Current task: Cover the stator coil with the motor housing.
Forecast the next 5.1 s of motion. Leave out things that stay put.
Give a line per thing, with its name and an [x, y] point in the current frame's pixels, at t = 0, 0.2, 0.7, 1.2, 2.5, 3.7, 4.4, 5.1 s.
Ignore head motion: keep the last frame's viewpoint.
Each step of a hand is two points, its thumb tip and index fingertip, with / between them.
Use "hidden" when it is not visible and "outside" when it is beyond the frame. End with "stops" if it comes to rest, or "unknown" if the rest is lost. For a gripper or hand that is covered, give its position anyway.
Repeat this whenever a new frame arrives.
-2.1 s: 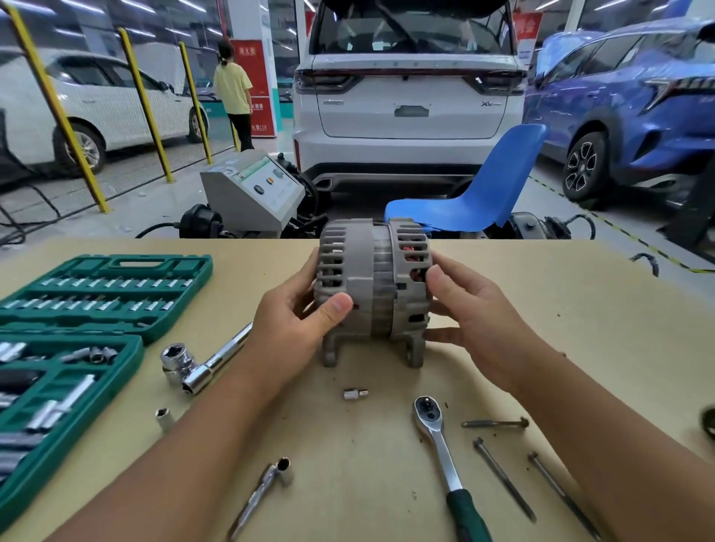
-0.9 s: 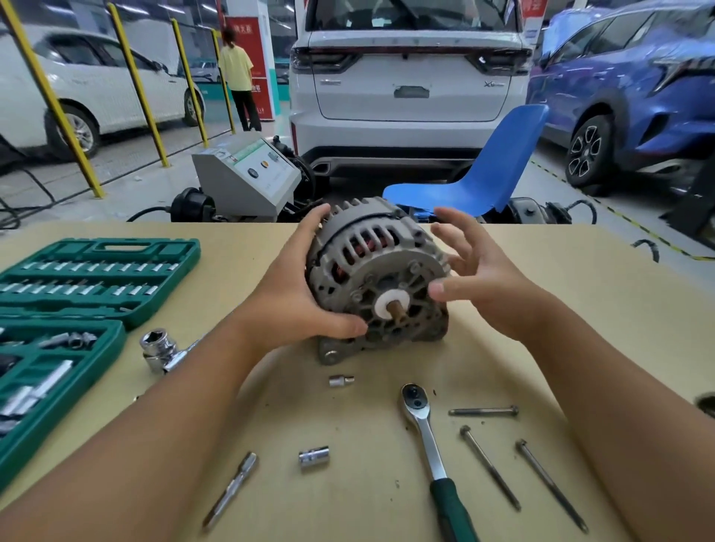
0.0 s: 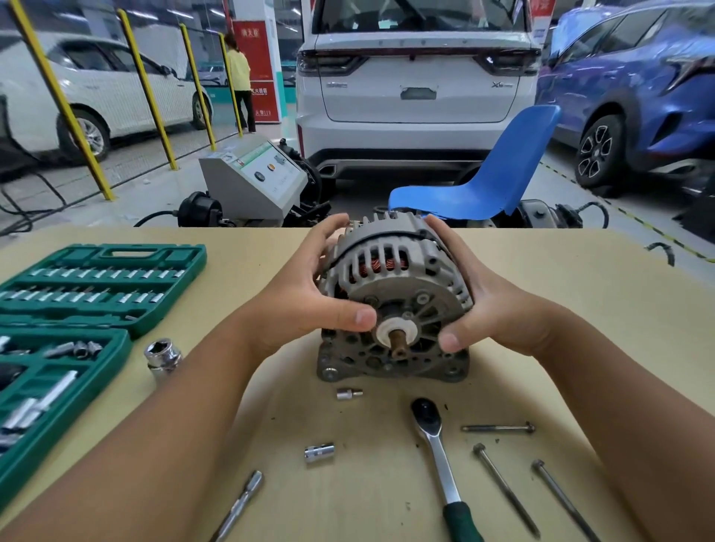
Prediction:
grey alternator with vented housing: [394, 293] [394, 291] [391, 282] [408, 271] [420, 349] [377, 346] [393, 394] [386, 371]
thin chrome extension bar: [237, 506] [237, 506] [237, 506] [237, 506] [237, 506] [237, 506] [237, 506] [256, 476]
long steel bolt: [498, 428] [498, 428] [498, 428] [498, 428] [498, 428] [476, 389] [498, 367] [494, 389]
left hand: [367, 330]/[356, 221] [365, 352]/[353, 228] [369, 337]/[364, 234] [387, 327]/[377, 218] [372, 387]/[385, 300] [327, 272]/[334, 287] [349, 308]/[366, 298] [249, 517]/[260, 461]
right hand: [434, 342]/[410, 228] [433, 331]/[414, 235] [438, 334]/[425, 243] [440, 325]/[444, 226] [461, 385]/[469, 296] [494, 388]/[490, 398] [507, 370]/[502, 359] [504, 391]/[498, 389]

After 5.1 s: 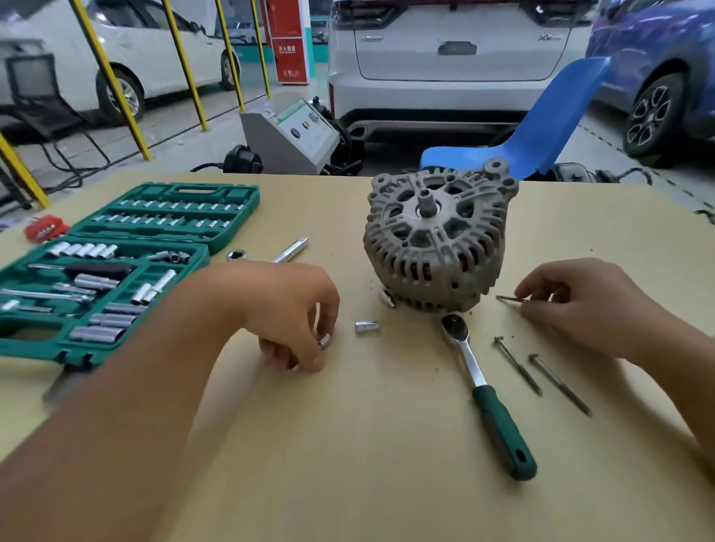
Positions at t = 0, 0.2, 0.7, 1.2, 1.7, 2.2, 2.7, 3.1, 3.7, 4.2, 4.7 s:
grey alternator with vented housing: [436, 237] [436, 237] [436, 237] [436, 237] [436, 237] [436, 237] [436, 237] [436, 237] [428, 228] [441, 236] [467, 235]
thin chrome extension bar: [317, 348] [327, 333] [361, 320] [449, 275] [414, 207] [470, 238] [462, 255] [358, 239] [358, 228] [359, 221] [383, 243]
small chrome socket: [366, 326] [366, 326] [374, 322] [468, 282] [496, 261] [511, 255] [506, 266] [368, 254] hidden hidden hidden
long steel bolt: [513, 298] [510, 303] [517, 307] [517, 307] [517, 307] [517, 307] [517, 307] [517, 307] [525, 276] hidden hidden
left hand: [314, 371]/[320, 338] [325, 330]/[339, 328] [373, 333]/[378, 322] [456, 284]/[474, 279] [415, 207]/[445, 212] [441, 219]/[463, 224] [452, 243]/[449, 247] [345, 184]/[369, 199] [376, 188]/[381, 227] [401, 199]/[357, 248] [432, 222]/[435, 217]
right hand: [521, 306]/[516, 301] [520, 311]/[518, 303] [519, 298]/[518, 291] [444, 302]/[454, 257] [501, 276]/[490, 265] [516, 268]/[500, 256] [516, 286]/[509, 273] [522, 245]/[527, 253] [536, 277]/[533, 281] [538, 267]/[532, 263] [570, 226]/[572, 216]

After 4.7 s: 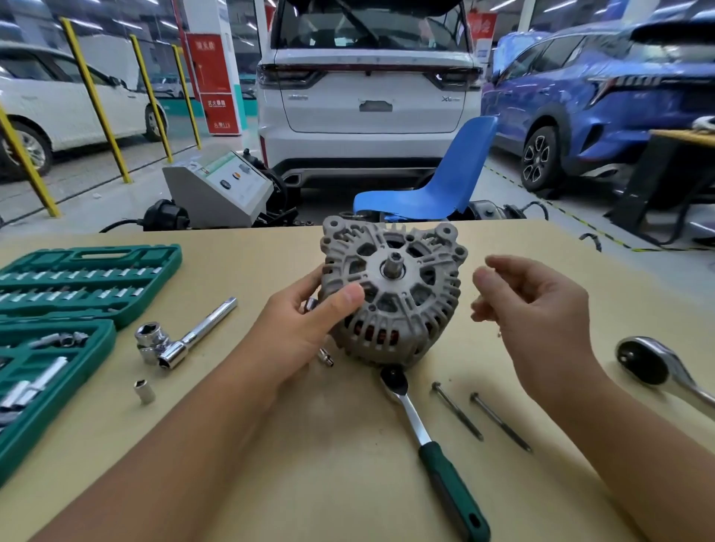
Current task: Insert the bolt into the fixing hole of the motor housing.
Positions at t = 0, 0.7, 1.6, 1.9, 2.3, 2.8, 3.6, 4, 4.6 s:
grey alternator with vented housing: [391, 291] [413, 286] [426, 264] [426, 264] [426, 264] [426, 264] [426, 264] [426, 264] [418, 289]
green-handled ratchet wrench: [430, 449] [430, 449] [485, 364] [491, 371] [495, 373] [434, 317] [339, 239] [340, 240] [359, 232]
thin chrome extension bar: [311, 304] hidden [384, 338] [383, 337] [384, 341] [340, 319] [283, 289] hidden hidden
long steel bolt: hidden hidden hidden hidden hidden hidden hidden [519, 313] [473, 310]
long steel bolt: [500, 422] [500, 422] [500, 422] [500, 422] [500, 422] [500, 422] [477, 417] [416, 425] [416, 425]
left hand: [355, 282]/[362, 271] [334, 282]/[359, 282] [426, 321]/[437, 305] [425, 321]/[429, 299] [427, 323]/[427, 282] [348, 269]/[362, 296] [259, 241]/[305, 254] [319, 273]/[309, 255] [432, 341]/[397, 290]
right hand: [483, 270]/[484, 260] [378, 406]/[434, 398] [456, 295]/[444, 348] [458, 307]/[456, 366] [457, 313]/[455, 373] [483, 251]/[433, 321] [462, 408]/[433, 411] [496, 286]/[475, 278] [474, 294]/[494, 286]

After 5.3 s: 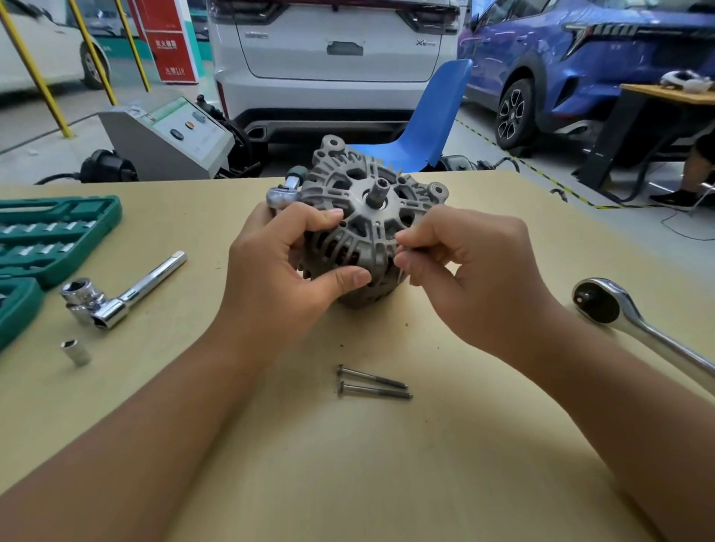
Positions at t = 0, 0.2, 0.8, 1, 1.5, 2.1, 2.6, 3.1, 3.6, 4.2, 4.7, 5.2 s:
grey alternator with vented housing: [363, 224] [362, 221] [357, 213] [359, 205] [355, 201] [359, 215] [353, 208] [348, 205] [341, 203] [338, 204] [344, 203] [350, 200]
green-handled ratchet wrench: [288, 188] [288, 184] [283, 179] [286, 170] hidden hidden hidden [256, 192] [260, 193] [265, 195] [262, 191] [263, 187]
long steel bolt: [399, 250] [413, 254] [422, 194] [418, 172] [409, 166] [396, 173] [382, 181] [368, 151] [349, 186] [347, 186] [361, 167] [454, 178]
left hand: [367, 274]/[340, 220] [380, 293]/[339, 217] [356, 268]/[314, 204] [357, 251]/[319, 198] [327, 177]/[331, 180] [330, 146]/[323, 198] [313, 129]/[318, 188] [335, 192]/[321, 175] [353, 229]/[319, 163] [364, 233]/[326, 163] [350, 225]/[324, 157] [360, 220]/[325, 156]
right hand: [407, 247]/[410, 244] [419, 230]/[428, 221] [451, 186]/[443, 203] [444, 163]/[435, 183] [430, 158]/[420, 185] [486, 106]/[483, 132] [396, 157]/[399, 151] [384, 115]/[389, 108] [351, 154]/[351, 143] [339, 149]/[356, 153] [373, 125]/[364, 125] [457, 153]/[449, 148]

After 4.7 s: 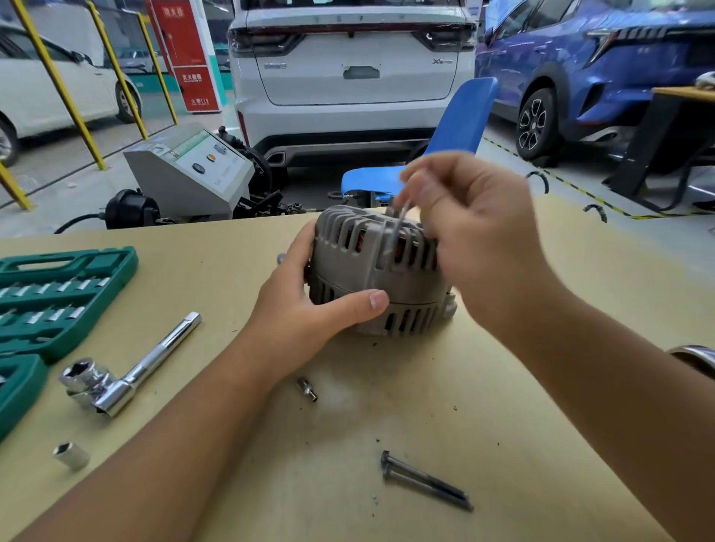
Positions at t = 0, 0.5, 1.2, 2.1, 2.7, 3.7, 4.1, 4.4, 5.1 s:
grey alternator with vented housing: [378, 272] [386, 269] [384, 269] [386, 285] [388, 297] [386, 289] [430, 287] [425, 290] [441, 300]
long steel bolt: [397, 227] [502, 225] [498, 289] [506, 286] [497, 301] hidden hidden hidden hidden
left hand: [385, 296]/[352, 214] [399, 294]/[353, 212] [265, 267]/[254, 250] [353, 247]/[361, 259] [343, 241]/[368, 259] [358, 225]/[367, 242] [376, 303]/[363, 225] [373, 291]/[361, 222] [382, 371]/[359, 235]
right hand: [410, 178]/[400, 181] [504, 195]/[495, 191] [466, 236]/[449, 258] [469, 268]/[450, 274] [470, 227]/[445, 270] [449, 231]/[446, 236] [484, 275]/[489, 175] [490, 275]/[465, 176] [533, 381]/[500, 185]

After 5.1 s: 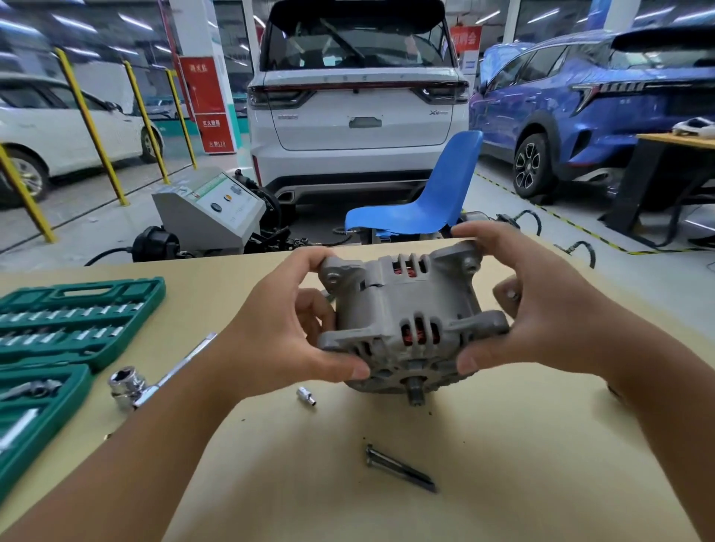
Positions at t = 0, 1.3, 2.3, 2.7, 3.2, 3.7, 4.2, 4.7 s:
grey alternator with vented housing: [408, 318] [390, 322] [395, 341] [389, 339] [381, 335] [380, 324] [383, 329] [383, 331]
long steel bolt: hidden hidden [512, 257] [452, 290] [383, 384] [386, 380] [388, 376] [391, 372]
left hand: [363, 373]/[348, 269] [340, 375]/[339, 322] [357, 397]/[338, 390] [349, 388]/[332, 389] [363, 405]/[339, 383] [357, 381]/[331, 380] [358, 386]/[335, 382] [358, 389]/[334, 383]
right hand: [470, 376]/[451, 234] [439, 397]/[466, 320] [506, 225]/[482, 208] [465, 248]/[451, 230] [382, 357]/[395, 349] [370, 362]/[383, 354] [395, 369]/[382, 350] [391, 368]/[390, 366]

